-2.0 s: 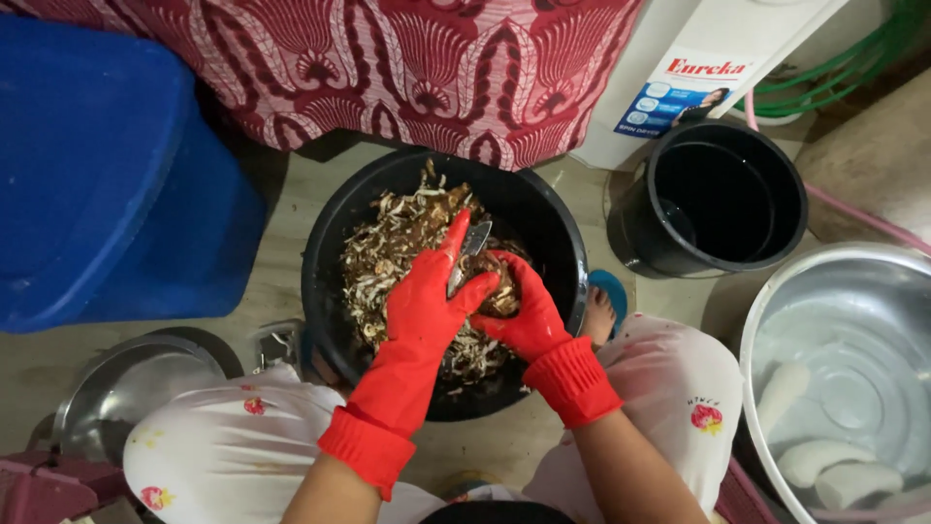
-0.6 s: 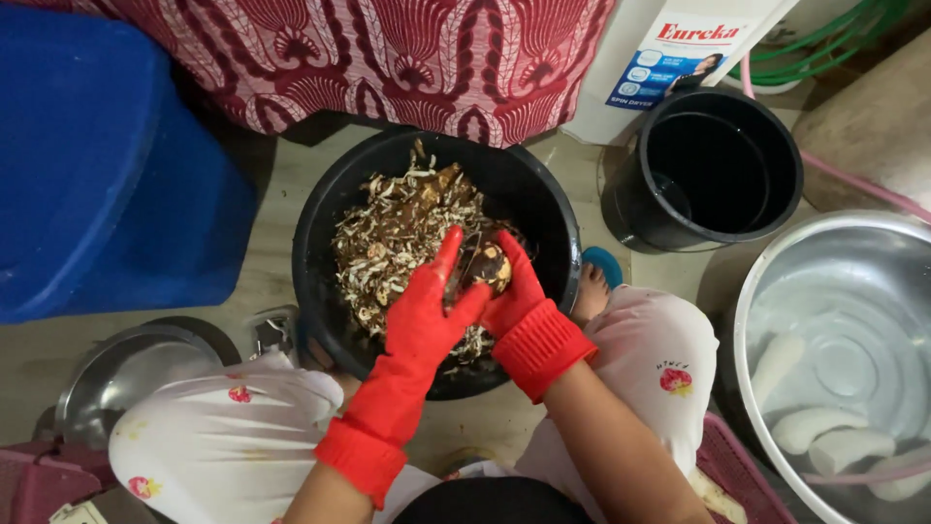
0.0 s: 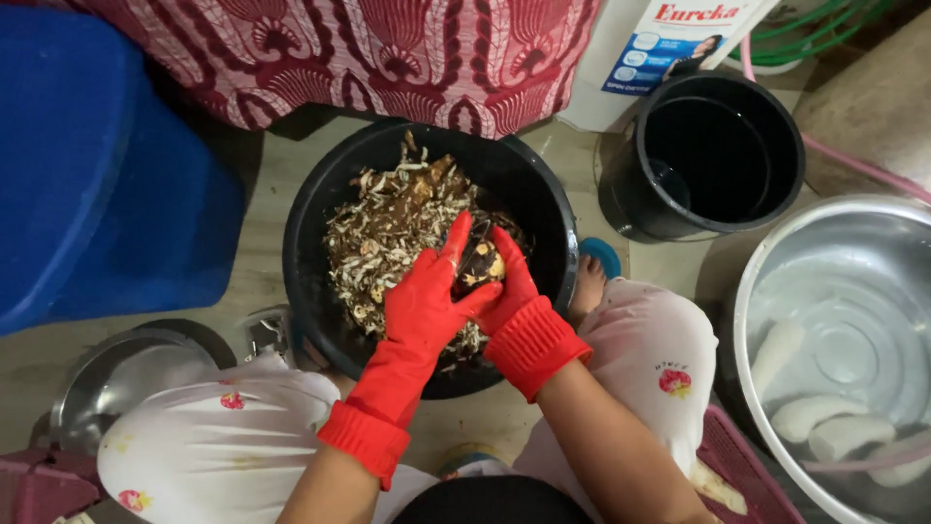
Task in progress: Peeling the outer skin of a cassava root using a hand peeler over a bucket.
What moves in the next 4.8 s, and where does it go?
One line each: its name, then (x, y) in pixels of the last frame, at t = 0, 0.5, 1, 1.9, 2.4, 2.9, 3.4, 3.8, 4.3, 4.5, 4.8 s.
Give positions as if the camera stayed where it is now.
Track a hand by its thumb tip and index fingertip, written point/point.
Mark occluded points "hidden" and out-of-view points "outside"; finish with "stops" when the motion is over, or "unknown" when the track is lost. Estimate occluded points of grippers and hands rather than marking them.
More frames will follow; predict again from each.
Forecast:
cassava root: (482, 263) (484, 265) (492, 267) (488, 269) (514, 277) (524, 276) (522, 278) (499, 272) (482, 281) (486, 279) (472, 293)
blue hand peeler: hidden (452, 243) (452, 243) (452, 243) (452, 243) (452, 243) (461, 235) (430, 210) (414, 280) (435, 302) (395, 250)
yellow-handled knife: (468, 262) (475, 255) (484, 260) (488, 283) (430, 298) (393, 308) stops
left hand: (498, 288)/(465, 216) (501, 291)/(473, 226) (500, 290)/(485, 234) (497, 291)/(494, 254) (395, 300)/(378, 293) (481, 277)/(477, 278) (484, 279)/(481, 281) (450, 268)/(441, 275) (435, 284)/(440, 278) (451, 300)/(438, 303) (415, 255)/(403, 253)
right hand: (493, 233)/(458, 245) (494, 236)/(465, 250) (500, 241)/(475, 255) (505, 238)/(478, 250) (538, 246)/(514, 259) (546, 244)/(530, 256) (541, 246)/(527, 250) (511, 237)/(497, 253) (493, 248)/(477, 261) (505, 249)/(479, 264) (483, 263)/(466, 282)

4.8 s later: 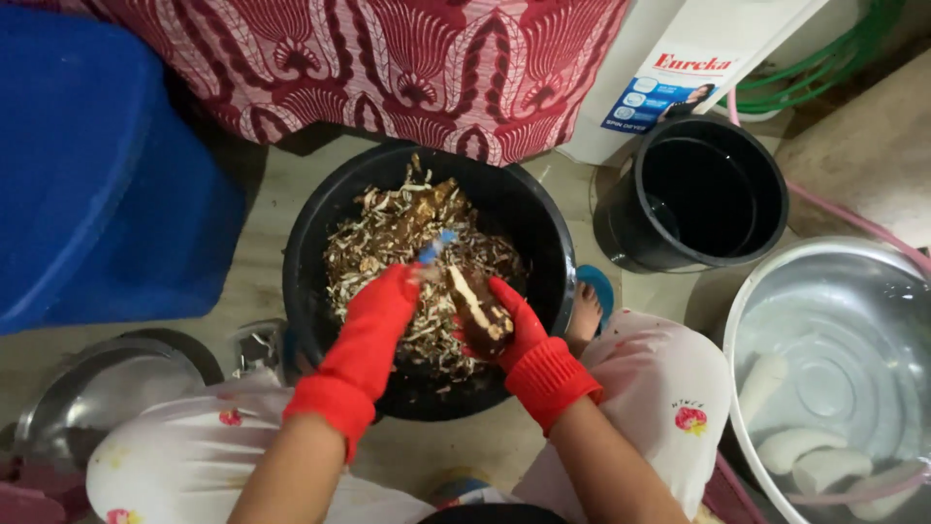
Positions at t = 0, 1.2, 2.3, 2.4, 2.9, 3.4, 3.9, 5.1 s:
blue hand peeler: (426, 258) (467, 294) (438, 275) (416, 255) (420, 258) (442, 267) (424, 268) (431, 257)
left hand: (427, 267)/(412, 265) (455, 316)/(443, 321) (440, 299)/(433, 308) (419, 278)/(420, 295) (420, 275)/(416, 289) (435, 285)/(427, 293) (419, 295)/(426, 296) (428, 291)/(427, 295)

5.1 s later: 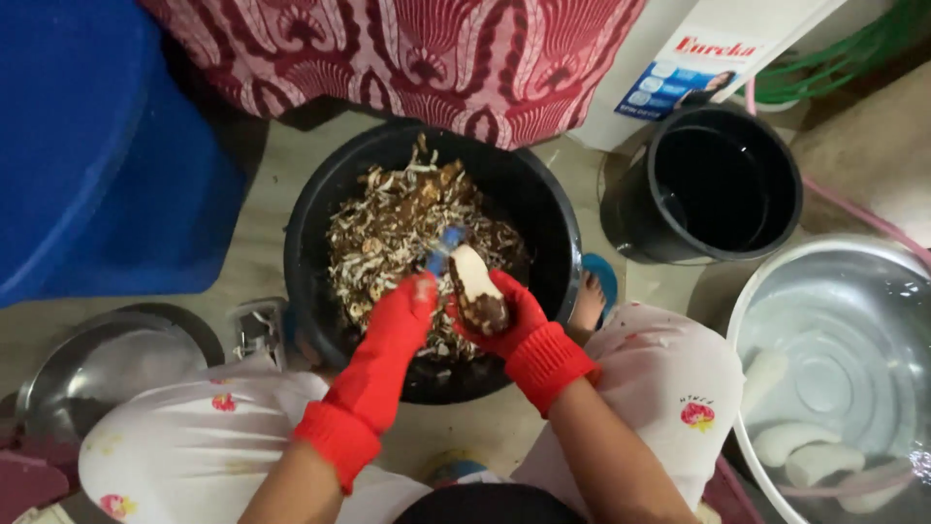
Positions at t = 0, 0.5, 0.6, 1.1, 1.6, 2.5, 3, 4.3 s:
blue hand peeler: (438, 259) (424, 270) (416, 272) (441, 261) (475, 293) (461, 272) (468, 282) (453, 274)
left hand: (431, 288)/(429, 292) (411, 283)/(425, 306) (417, 290)/(425, 306) (433, 276)/(426, 281) (451, 297)/(442, 297) (456, 295)/(441, 297) (453, 294)/(445, 292) (446, 287)/(434, 293)
right hand: (490, 270)/(468, 297) (493, 274)/(468, 291) (494, 274)/(468, 293) (494, 277)/(480, 293) (496, 271)/(480, 287) (502, 274)/(483, 292) (515, 279)/(499, 293) (494, 281)/(476, 294)

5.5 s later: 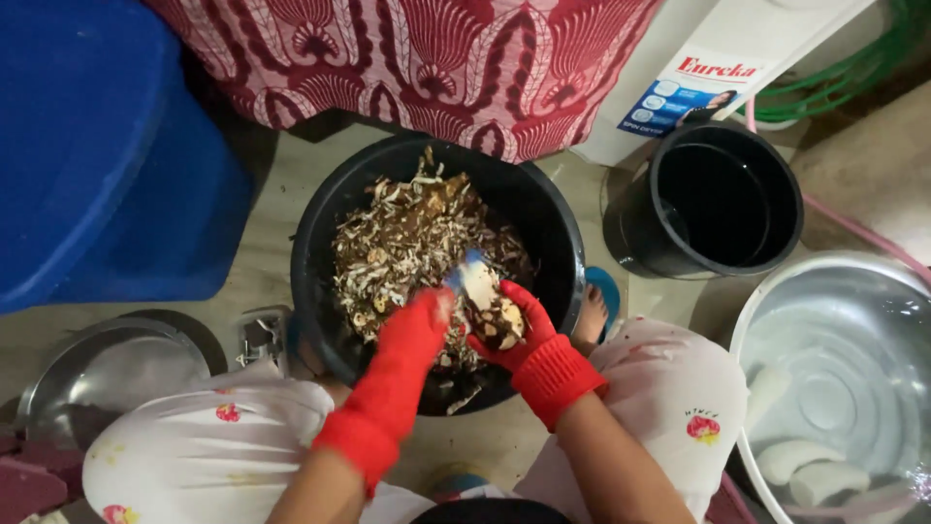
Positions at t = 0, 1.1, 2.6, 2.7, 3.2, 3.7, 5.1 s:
cassava root: (492, 304) (494, 306) (447, 279) (448, 279) (486, 297) (490, 326) (495, 329)
blue hand peeler: (455, 278) (450, 285) (427, 310) (424, 309) (406, 278) (457, 283) (461, 300)
left hand: (448, 302)/(439, 309) (443, 304)/(436, 310) (414, 289)/(450, 308) (415, 288)/(448, 306) (441, 280)/(435, 256) (452, 300)/(441, 283) (449, 324)/(438, 304)
right hand: (507, 282)/(490, 302) (507, 285)/(483, 300) (450, 291)/(462, 258) (439, 310)/(459, 261) (537, 262)/(471, 257) (473, 317)/(476, 281) (473, 324)/(482, 282)

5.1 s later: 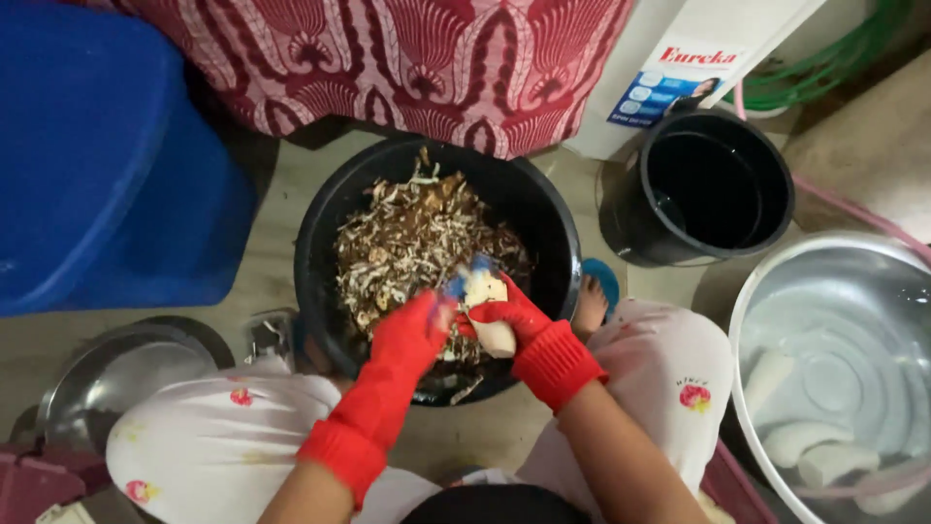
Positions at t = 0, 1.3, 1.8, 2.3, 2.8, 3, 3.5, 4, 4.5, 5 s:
blue hand peeler: (455, 287) (434, 281) (452, 269) (453, 271) (427, 265) (453, 273) (446, 275) (460, 291) (431, 279) (460, 300)
left hand: (444, 310)/(434, 292) (428, 284)/(436, 282) (444, 294)/(439, 279) (446, 295)/(439, 277) (425, 287)/(417, 272) (444, 298)/(437, 282) (436, 301)/(428, 286) (446, 308)/(435, 294) (426, 295)/(417, 291) (449, 310)/(438, 304)
right hand: (467, 307)/(475, 268) (508, 254)/(478, 267) (502, 264)/(464, 286) (508, 255)/(471, 283) (499, 271)/(466, 296) (466, 309)/(468, 276) (460, 326)/(469, 277) (453, 329)/(469, 275) (455, 327)/(476, 259) (455, 321)/(478, 255)

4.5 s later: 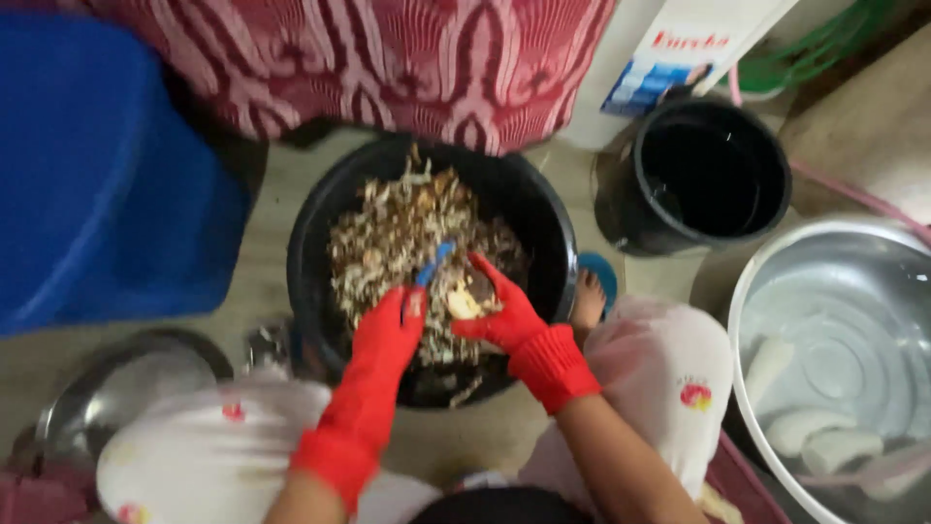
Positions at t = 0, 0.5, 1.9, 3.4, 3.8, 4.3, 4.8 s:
blue hand peeler: (426, 274) (456, 295) (469, 303) (473, 294) (439, 254) stops
left hand: (421, 291)/(412, 287) (444, 306)/(433, 299) (461, 320)/(448, 307) (455, 320)/(444, 306) (436, 288)/(424, 285) stops
right hand: (451, 323)/(471, 253) (450, 317)/(473, 249) (496, 253)/(468, 272) (502, 237)/(468, 264) (489, 249)/(461, 271) (491, 245)/(463, 257) (497, 244)/(459, 265)

